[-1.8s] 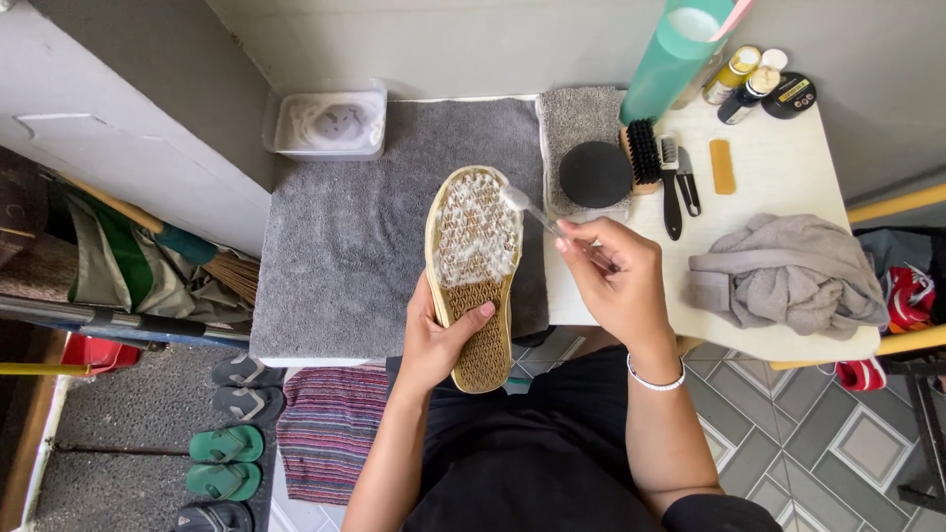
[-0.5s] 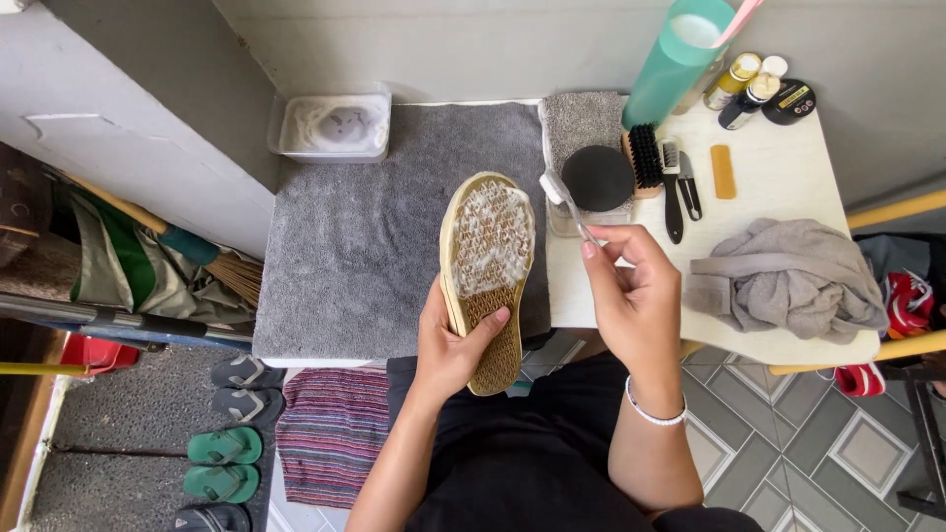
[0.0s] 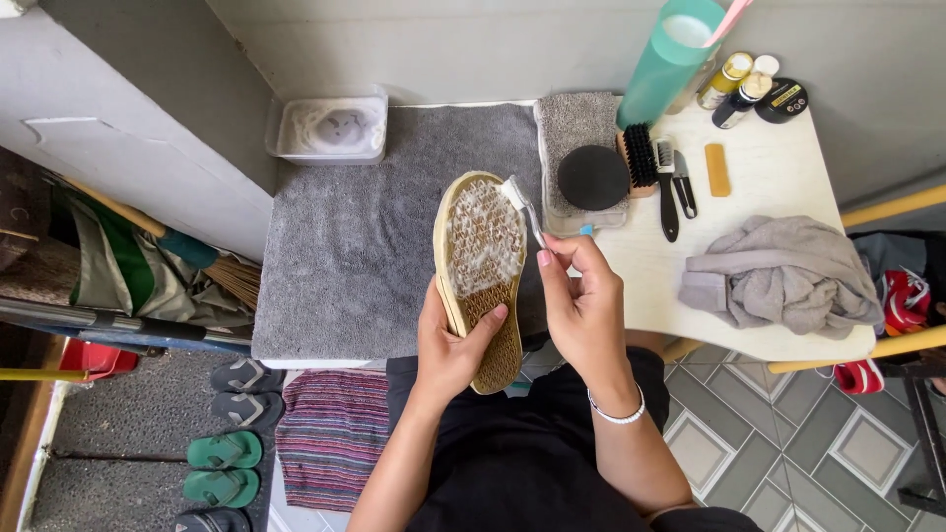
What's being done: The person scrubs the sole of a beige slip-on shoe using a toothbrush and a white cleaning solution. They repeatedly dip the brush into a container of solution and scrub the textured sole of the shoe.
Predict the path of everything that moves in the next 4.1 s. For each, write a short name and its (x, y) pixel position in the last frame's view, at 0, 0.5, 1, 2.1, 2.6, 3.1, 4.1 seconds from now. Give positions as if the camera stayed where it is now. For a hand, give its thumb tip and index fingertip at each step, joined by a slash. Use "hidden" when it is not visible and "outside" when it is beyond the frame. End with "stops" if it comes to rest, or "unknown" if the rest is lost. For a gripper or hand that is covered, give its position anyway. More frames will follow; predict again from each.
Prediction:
clear toothbrush with white bristles: (537, 229) (517, 255) (510, 265) (527, 281) (538, 283) (498, 299) (530, 281)
right hand: (550, 256)/(542, 249) (532, 276)/(523, 267) (522, 293)/(513, 289) (536, 303)/(527, 297) (546, 304)/(538, 296) (510, 325)/(500, 321) (539, 305)/(530, 297)

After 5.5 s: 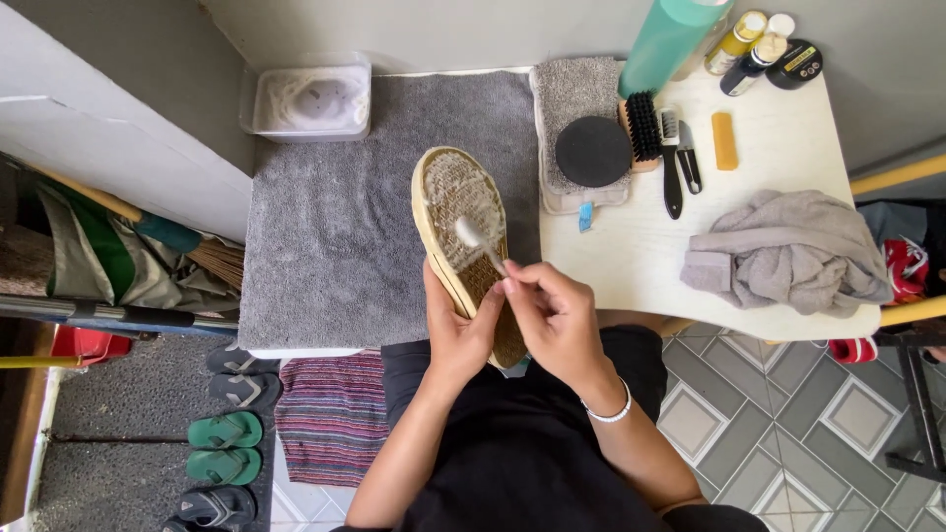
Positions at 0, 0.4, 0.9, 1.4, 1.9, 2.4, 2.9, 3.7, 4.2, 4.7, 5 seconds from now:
beige slip-on shoe: (467, 256) (468, 258) (460, 255) (455, 252) (451, 264) stops
clear toothbrush with white bristles: (500, 265) (527, 255) (483, 291) (490, 278) (403, 86) (395, 78) (415, 71) (393, 56) (415, 51) (372, 87) (392, 99)
left hand: (490, 286)/(436, 234) (494, 281)/(423, 239) (491, 288)/(435, 240) (481, 278)/(415, 234) (467, 277)/(434, 236) (461, 276)/(434, 237) stops
right hand: (509, 281)/(499, 281) (537, 272)/(527, 269) (499, 311)/(493, 312) (500, 298)/(494, 297) (418, 93)/(416, 92) (407, 82)/(409, 84) (448, 66)/(435, 76) (409, 58)/(397, 67) (432, 54)/(419, 53) (397, 94)/(383, 87) (416, 108)/(397, 95)

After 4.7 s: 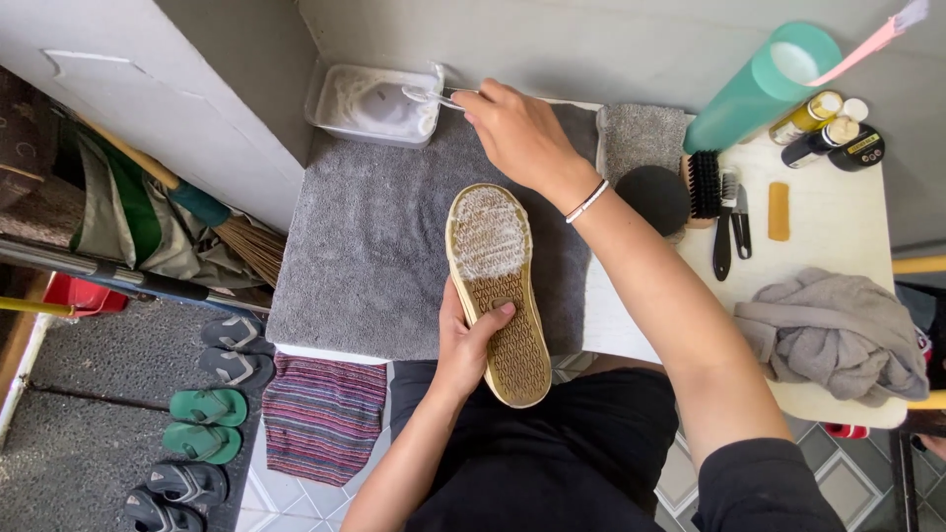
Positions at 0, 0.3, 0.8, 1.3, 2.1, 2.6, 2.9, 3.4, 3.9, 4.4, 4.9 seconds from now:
beige slip-on shoe: (495, 293) (494, 293) (495, 293) (495, 293) (494, 291) (495, 290) (495, 292) (494, 289) (496, 294) (499, 294) (530, 236)
clear toothbrush with white bristles: (449, 103) (465, 118) (483, 117) (460, 132) (512, 100) (651, 112) (652, 115) (674, 113) (523, 80) (424, 83) (643, 67)
left hand: (508, 306)/(483, 261) (507, 306)/(483, 259) (507, 306)/(484, 261) (507, 306)/(483, 258) (506, 306)/(483, 260) (506, 305)/(486, 263) (507, 307)/(484, 261) (505, 305)/(484, 263) (507, 306)/(484, 260) (508, 306)/(485, 265) (525, 266)/(530, 203)
right hand: (473, 115)/(460, 105) (488, 131)/(471, 115) (512, 129)/(490, 114) (479, 141)/(462, 128) (536, 121)/(513, 114) (694, 149)/(669, 113) (684, 142)/(665, 112) (713, 147)/(691, 117) (549, 92)/(530, 78) (442, 85)/(442, 99) (671, 90)/(648, 74)

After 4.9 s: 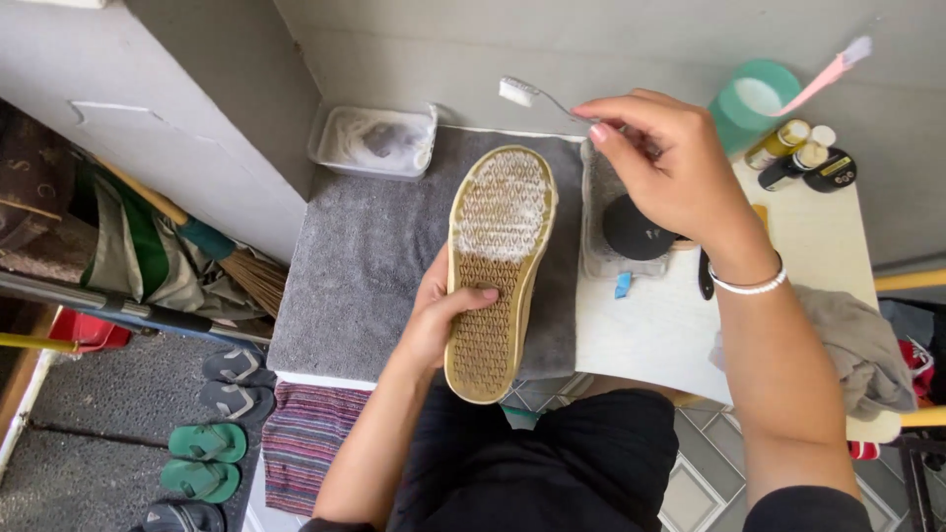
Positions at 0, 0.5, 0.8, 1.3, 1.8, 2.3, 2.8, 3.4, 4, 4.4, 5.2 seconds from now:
beige slip-on shoe: (494, 269) (536, 222) (527, 213) (527, 213) (522, 211) (518, 207) (513, 204) (508, 201) stops
clear toothbrush with white bristles: (569, 112) (632, 168) (614, 173) (602, 165) (584, 157) (564, 187) (560, 173) (564, 175) (540, 196) (549, 185) (569, 167)
left hand: (491, 298)/(490, 238) (530, 249)/(539, 177) (519, 242)/(531, 186) (522, 242)/(531, 194) (517, 238)/(524, 191) (513, 237)/(521, 185) (510, 232)/(517, 179) (504, 231)/(507, 182) stops
right hand: (596, 129)/(575, 117) (657, 179)/(640, 157) (637, 191)/(619, 174) (625, 182)/(608, 169) (612, 169)/(589, 156) (590, 188)/(566, 184) (586, 180)/(566, 178) (586, 178)/(564, 173) (569, 186)/(552, 187) (575, 184)/(556, 186) (594, 174)/(581, 177)

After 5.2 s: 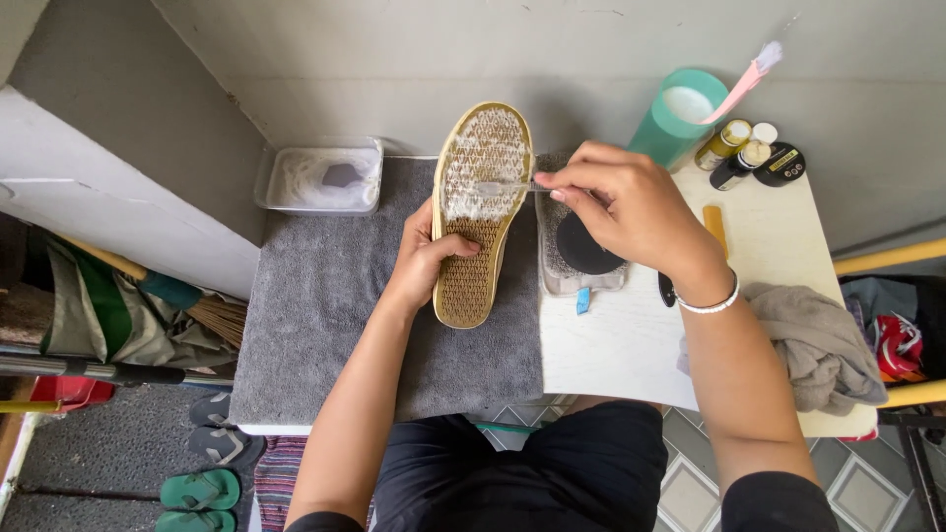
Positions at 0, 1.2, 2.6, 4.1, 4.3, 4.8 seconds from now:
clear toothbrush with white bristles: (534, 186) (549, 202) (540, 171) (505, 191) (504, 195) (510, 175)
right hand: (559, 192)/(547, 196) (576, 205)/(563, 211) (562, 189)/(544, 178) (528, 202)/(515, 206) (527, 205)/(515, 212) (531, 190)/(518, 194)

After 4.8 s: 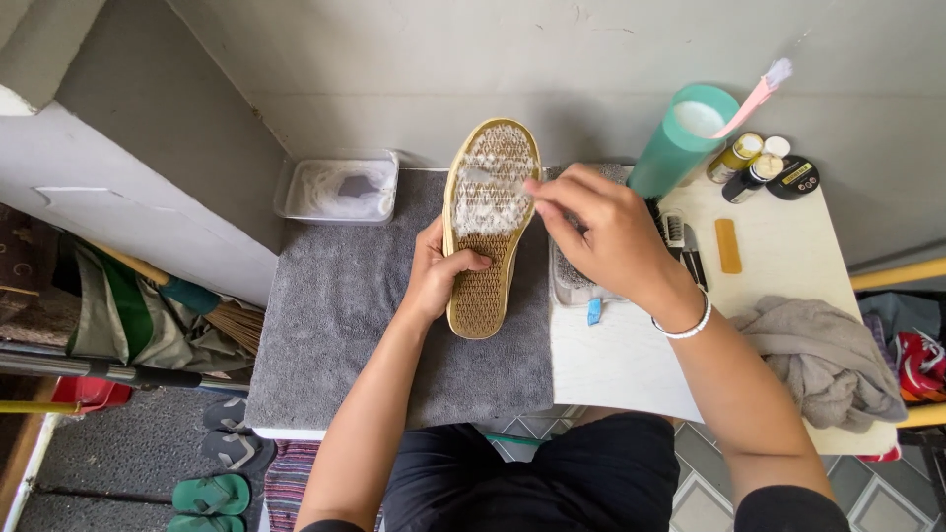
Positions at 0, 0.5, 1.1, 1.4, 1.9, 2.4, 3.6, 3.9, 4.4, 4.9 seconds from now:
clear toothbrush with white bristles: (522, 186) (510, 221) (508, 209) (523, 179) (531, 195) (555, 158) (539, 167) (560, 151) (531, 183) (555, 160)
right hand: (542, 201)/(529, 204) (531, 223)/(519, 232) (535, 217)/(519, 224) (546, 192)/(531, 192) (556, 207)/(541, 210) (574, 170)/(560, 171) (563, 182)/(548, 185) (579, 163)/(562, 160) (559, 193)/(542, 194) (579, 174)/(560, 169)

